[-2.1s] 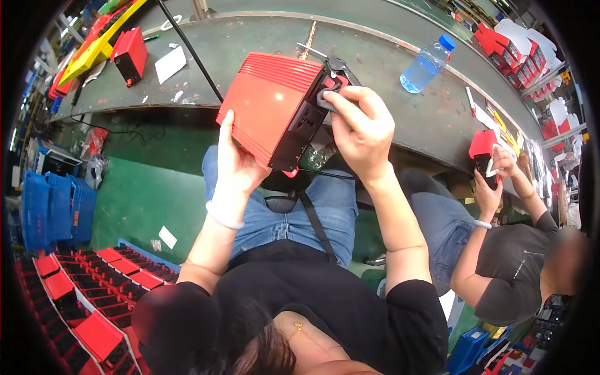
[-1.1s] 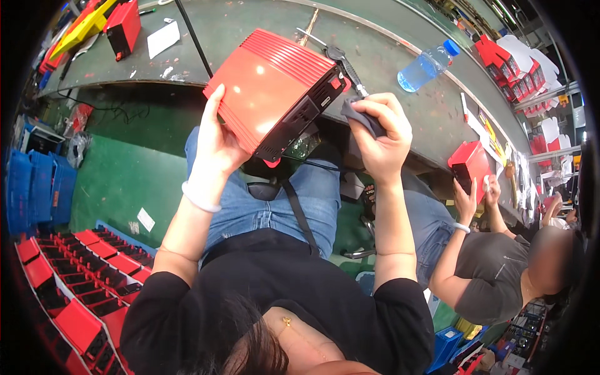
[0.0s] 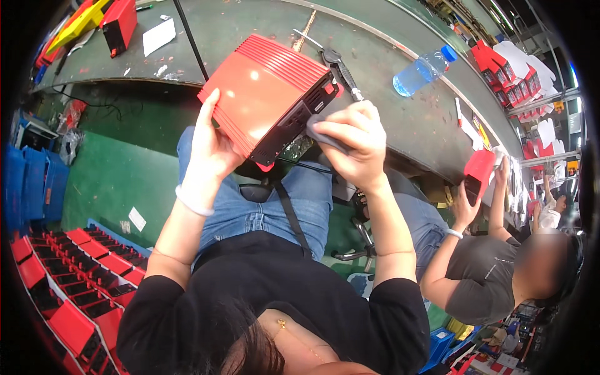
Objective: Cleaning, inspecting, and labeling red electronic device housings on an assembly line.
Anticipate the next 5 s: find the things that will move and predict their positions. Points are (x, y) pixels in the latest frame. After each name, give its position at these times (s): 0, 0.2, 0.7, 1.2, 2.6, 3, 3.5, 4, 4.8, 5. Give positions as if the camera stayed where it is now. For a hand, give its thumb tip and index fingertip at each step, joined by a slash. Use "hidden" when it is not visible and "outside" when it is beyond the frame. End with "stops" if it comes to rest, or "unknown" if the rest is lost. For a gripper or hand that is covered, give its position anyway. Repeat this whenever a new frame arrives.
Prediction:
red inverter housing: (267, 98) (269, 97) (267, 96) (268, 97) (269, 92) (273, 87) (276, 92) (302, 101) (431, 128) (443, 129)
gray cleaning cloth: (325, 134) (352, 144) (327, 109) (348, 131) (310, 108) (313, 145) (316, 149) (317, 181) (320, 204) (316, 207)
left hand: (216, 88)/(245, 89) (215, 88)/(245, 88) (216, 88)/(246, 91) (214, 91)/(243, 91) (220, 82)/(252, 83) (221, 80)/(255, 80) (223, 84)/(255, 84) (258, 78)/(283, 84) (429, 109)/(420, 108) (448, 136)/(435, 138)
right hand: (327, 135)/(325, 126) (353, 114)/(358, 107) (327, 103)/(332, 95) (369, 103)/(375, 92) (311, 114)/(318, 105) (314, 145)/(319, 133) (328, 141)/(330, 127) (336, 150)/(323, 164) (330, 179)/(319, 188) (323, 183)/(315, 194)

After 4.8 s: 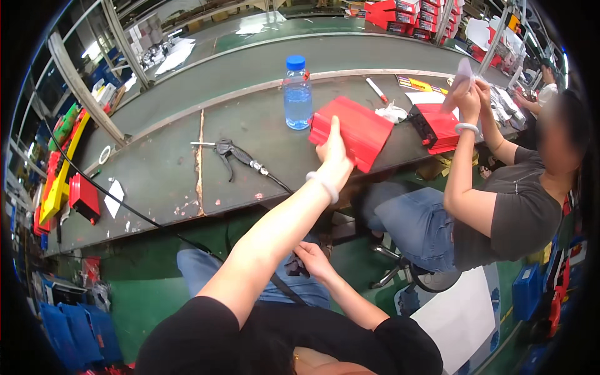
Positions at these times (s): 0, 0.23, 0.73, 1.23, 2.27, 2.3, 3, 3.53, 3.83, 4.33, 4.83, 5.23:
red inverter housing: (352, 131) (367, 128) stops
gray cleaning cloth: (297, 266) (298, 269) hidden hidden (264, 255) (262, 256) (256, 256) (264, 240) (261, 243) (252, 267) (196, 167) (207, 159)
left hand: (336, 118)/(333, 122) (369, 125)/(366, 135) (285, 275)/(279, 262) (292, 267)/(283, 257) unknown
right hand: (293, 241)/(288, 254) (292, 247)/(291, 259) (241, 253)/(238, 258) (250, 251)/(247, 256) (250, 248)/(254, 256) (250, 248)/(253, 257) (245, 242)/(247, 252) (258, 234)/(259, 242) (256, 236)/(257, 244) (240, 255)/(241, 260) (186, 148)/(186, 143) (195, 145)/(201, 138)

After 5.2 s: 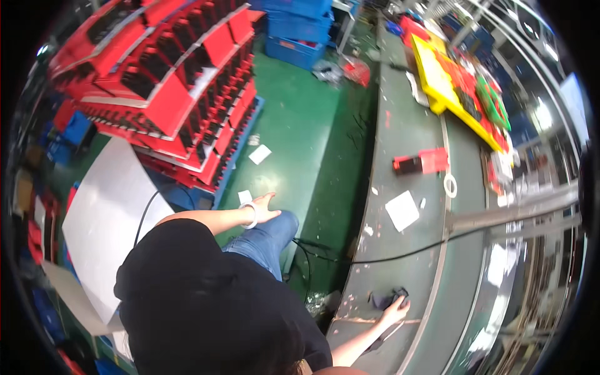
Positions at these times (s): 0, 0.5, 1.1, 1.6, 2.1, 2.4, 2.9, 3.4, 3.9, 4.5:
red inverter housing: hidden (100, 28) (100, 28) (100, 28) (100, 28) (100, 28) (93, 31) (97, 40) (112, 83) (124, 134)
left hand: (279, 213)/(270, 195) (219, 159)/(211, 152) (213, 129)/(218, 132) (184, 117)/(190, 113) (113, 103)/(114, 104) (130, 92)/(123, 96) (128, 92)/(116, 93) (82, 53)/(96, 51) (113, 110)/(107, 103) (167, 166)/(128, 183)
right hand: (403, 297)/(406, 299) (320, 243)/(319, 243) (319, 225)/(321, 228) (245, 78)/(244, 81) (148, 4)/outside (121, 18)/(98, 5) (118, 21)/(91, 22) (127, 37)/(107, 31) (161, 36)/(149, 40) (167, 95)/(127, 88)

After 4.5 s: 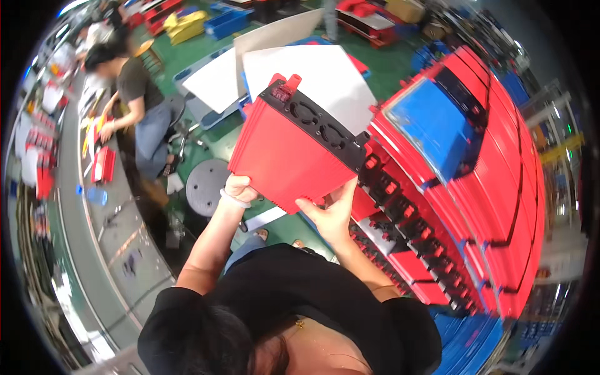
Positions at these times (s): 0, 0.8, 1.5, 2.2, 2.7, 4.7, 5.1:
black air blow gun: (109, 220) (109, 220) (109, 220) (133, 257) (151, 307) hidden hidden
red inverter housing: (296, 150) (197, 219) (98, 262) (98, 293) (102, 271) (113, 206) (109, 212)
left hand: (244, 182)/(260, 144) (178, 230)/(180, 218) (95, 264)/(96, 272) (94, 302)/(98, 300) (95, 269)/(98, 282) (98, 183)/(97, 186) (326, 43)/(329, 43)
right hand: (292, 201)/(338, 159) (219, 193)/(217, 191) (140, 195)/(142, 180) (167, 250)/(165, 249) (171, 274)/(166, 269) (516, 117)/(520, 119) (483, 97)/(491, 118)

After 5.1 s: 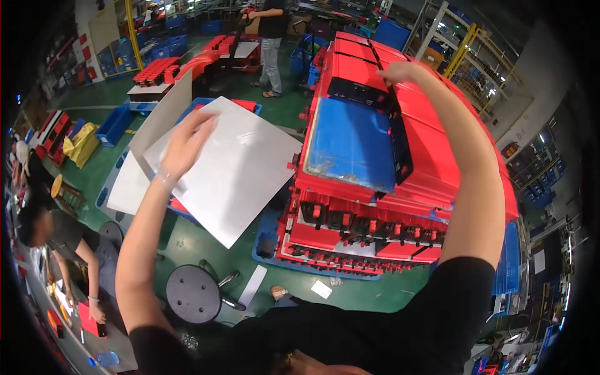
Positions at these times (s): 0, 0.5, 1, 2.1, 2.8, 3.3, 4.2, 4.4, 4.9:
red inverter housing: (130, 371) outside outside outside outside outside outside outside outside
red inverter housing: (358, 78) (352, 77) (324, 79) (104, 363) outside outside outside stops
left hand: (206, 125)/(210, 120) (333, 65)/(322, 76) (304, 67)/(297, 72) (119, 344)/(108, 328) outside outside outside outside outside
right hand: (371, 72)/(387, 85) (361, 74)/(379, 82) (336, 84)/(353, 90) (95, 289)/(80, 264) outside outside outside outside outside/(90, 374)

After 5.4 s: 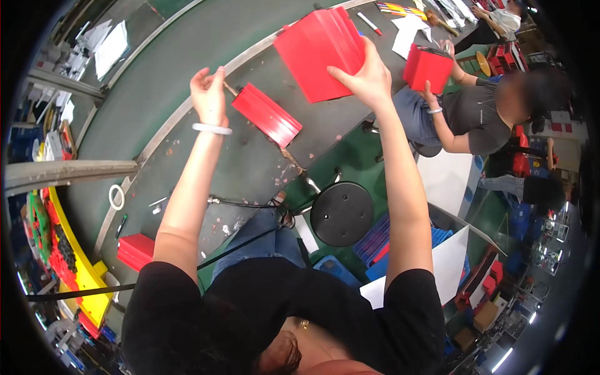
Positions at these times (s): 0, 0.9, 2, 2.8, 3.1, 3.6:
red inverter housing: (322, 53) (283, 70) (302, 62) stops
red inverter housing: (267, 114) (267, 93) (279, 73) stops
white marker with red tip: (369, 23) (369, 23) (372, 26) (340, 112) (336, 108) (339, 98)
left hand: (228, 69)/(214, 71) (270, 86)/(259, 86) (264, 136)/(257, 134) (292, 83)/(298, 71) (292, 87)/(294, 74) (294, 86)/(299, 74)
right hand: (333, 69)/(358, 40) (296, 69)/(294, 58) (384, 33)/(386, 34) (316, 99)/(322, 96) (312, 96)/(319, 92) (315, 91)/(319, 86)

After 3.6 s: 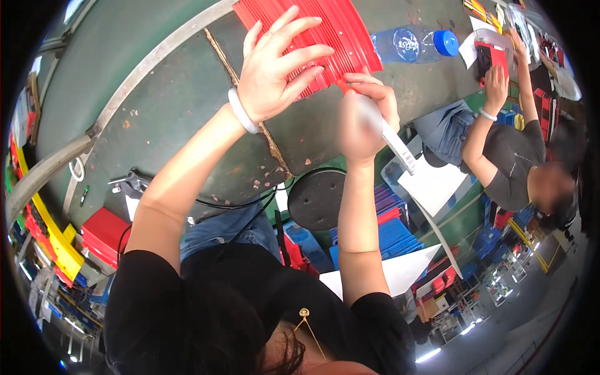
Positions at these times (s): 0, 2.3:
white marker with red tip: (382, 129) (396, 116)

